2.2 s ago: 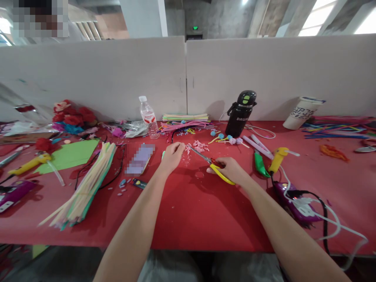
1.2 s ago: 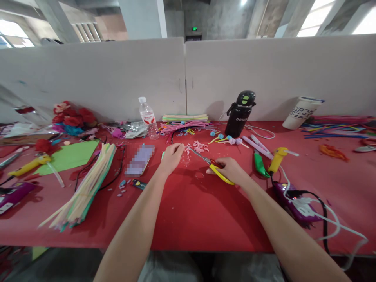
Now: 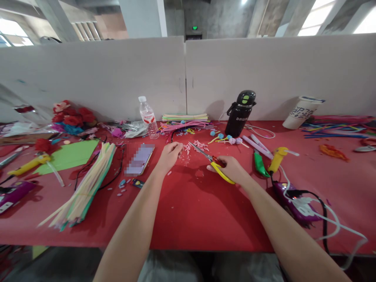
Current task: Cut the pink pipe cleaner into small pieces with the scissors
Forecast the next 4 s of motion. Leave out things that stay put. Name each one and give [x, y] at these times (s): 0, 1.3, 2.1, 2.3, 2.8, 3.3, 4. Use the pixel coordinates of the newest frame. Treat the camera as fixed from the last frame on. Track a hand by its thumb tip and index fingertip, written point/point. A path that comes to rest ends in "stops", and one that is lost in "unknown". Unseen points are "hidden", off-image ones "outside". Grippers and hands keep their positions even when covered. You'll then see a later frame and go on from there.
yellow and red handled scissors: [213, 162] [212, 159] [215, 154] [215, 155] [212, 162] stops
left hand: [182, 145]/[183, 151] [178, 147]/[177, 153] [186, 152]/[187, 153] [187, 147]/[187, 149] [185, 148]/[185, 148] [182, 144]/[182, 148] [183, 144]/[182, 150]
right hand: [209, 169]/[222, 168] [209, 165]/[221, 166] [211, 160]/[219, 163] [212, 162]/[220, 164] [208, 168]/[222, 167] [208, 169]/[220, 167] [205, 170]/[219, 169]

